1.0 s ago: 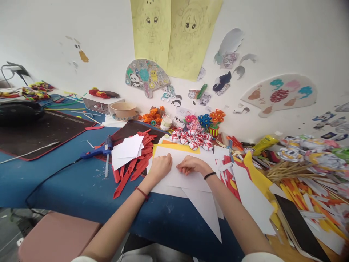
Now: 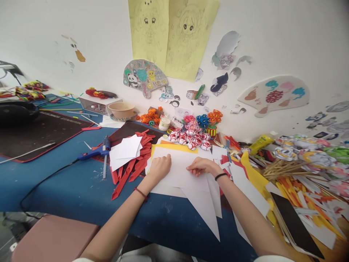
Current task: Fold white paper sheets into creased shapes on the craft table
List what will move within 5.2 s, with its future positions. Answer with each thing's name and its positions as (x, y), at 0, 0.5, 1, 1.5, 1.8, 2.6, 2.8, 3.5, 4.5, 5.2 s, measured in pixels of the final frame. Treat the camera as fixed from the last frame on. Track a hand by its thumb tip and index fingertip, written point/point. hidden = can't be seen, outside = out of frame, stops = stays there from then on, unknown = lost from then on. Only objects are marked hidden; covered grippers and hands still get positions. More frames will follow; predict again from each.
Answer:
white paper sheet: (189, 183) (189, 182) (189, 182) (189, 182) (189, 182) (198, 195) (191, 186) (189, 190) (182, 185) (183, 184)
left hand: (170, 159)/(168, 161) (169, 160)/(167, 161) (170, 159)/(167, 161) (169, 159)/(167, 161) (170, 159)/(167, 161) (180, 173)/(182, 173) (183, 163)/(180, 167) (188, 159)/(189, 144) (188, 156)/(188, 160) (190, 157)/(189, 161)
right hand: (185, 170)/(191, 172) (193, 171)/(199, 173) (198, 172)/(205, 174) (203, 174)/(210, 175) (204, 174)/(211, 176) (207, 186)/(207, 172) (201, 180)/(202, 173) (202, 167)/(210, 169) (190, 159)/(188, 164) (191, 157)/(189, 162)

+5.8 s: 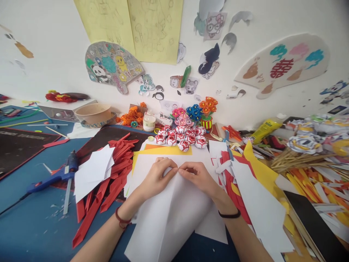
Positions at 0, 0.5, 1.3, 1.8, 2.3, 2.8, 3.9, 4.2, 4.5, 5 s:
white paper sheet: (169, 214) (167, 205) (180, 193) (182, 196) (183, 197) (185, 198) (183, 199) (181, 194) (183, 190) (185, 190)
left hand: (177, 168)/(177, 173) (170, 164)/(167, 164) (167, 161)/(164, 167) (163, 163)/(162, 171) (163, 164)/(162, 172) (162, 167)/(161, 175) (165, 175)/(159, 183) (166, 173)/(162, 181) (165, 170)/(163, 178) (165, 174)/(160, 184)
right hand: (180, 170)/(178, 174) (183, 166)/(180, 171) (188, 157)/(188, 163) (188, 158)/(187, 162) (185, 161)/(186, 165) (185, 161)/(186, 166) (186, 163)/(186, 167) (187, 164)/(190, 172) (188, 163)/(189, 168) (189, 164)/(189, 169)

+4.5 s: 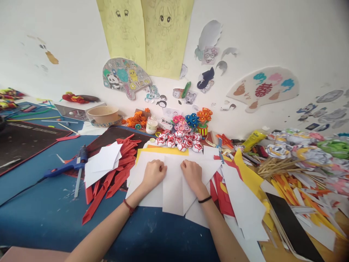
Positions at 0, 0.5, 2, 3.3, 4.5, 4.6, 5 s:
white paper sheet: (179, 185) (180, 184) (179, 188) (197, 232) (184, 199) stops
left hand: (164, 166)/(162, 173) (165, 169)/(159, 177) (164, 178)/(167, 168) (179, 184)/(176, 178) (180, 161)/(179, 163) stops
right hand: (185, 163)/(185, 167) (185, 163)/(185, 168) (192, 175)/(185, 173) (187, 186)/(185, 188) (183, 165)/(183, 168) (183, 163)/(182, 167) (183, 163)/(181, 166)

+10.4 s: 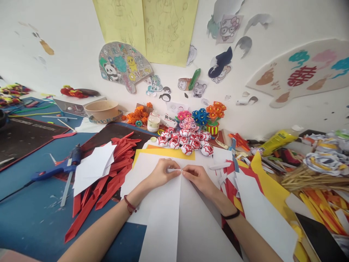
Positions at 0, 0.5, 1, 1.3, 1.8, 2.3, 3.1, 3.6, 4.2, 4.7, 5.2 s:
white paper sheet: (187, 220) (186, 221) (186, 222) (187, 222) (187, 220) (187, 217) (187, 219) (188, 217) (184, 207) stops
left hand: (181, 171)/(181, 172) (181, 176)/(180, 175) (179, 176)/(177, 176) (179, 175)/(177, 175) (179, 174)/(177, 175) (178, 173)/(177, 173) (179, 177)/(173, 177) (178, 175)/(175, 174) (169, 159)/(163, 166) (166, 159)/(163, 167) (165, 161)/(163, 169)
right hand: (183, 171)/(182, 177) (183, 175)/(183, 179) (181, 177)/(181, 180) (181, 175)/(181, 178) (182, 175)/(181, 179) (181, 177)/(180, 176) (181, 177)/(184, 181) (182, 179)/(181, 178) (188, 170)/(193, 176) (188, 169)/(189, 175) (188, 169)/(189, 175)

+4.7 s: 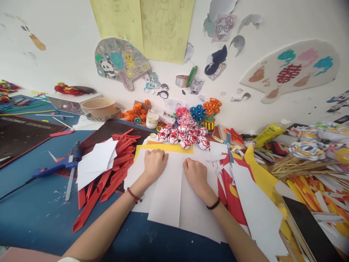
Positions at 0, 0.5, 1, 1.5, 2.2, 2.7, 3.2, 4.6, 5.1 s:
white paper sheet: (185, 195) (187, 196) (185, 197) (188, 199) (188, 199) (186, 198) (187, 199) (190, 205) (202, 207)
left hand: (166, 154)/(164, 161) (166, 155)/(163, 163) (170, 160)/(160, 168) (167, 165)/(159, 172) (167, 165)/(158, 171) (169, 169)/(158, 173) (167, 169)/(157, 175) (161, 166)/(163, 153) (181, 183)/(180, 187)
right hand: (187, 162)/(188, 167) (187, 162)/(188, 168) (188, 163)/(188, 169) (188, 166)/(187, 170) (188, 166)/(187, 170) (188, 171)/(189, 179) (188, 171)/(188, 178) (189, 173)/(191, 173) (191, 173)/(195, 174)

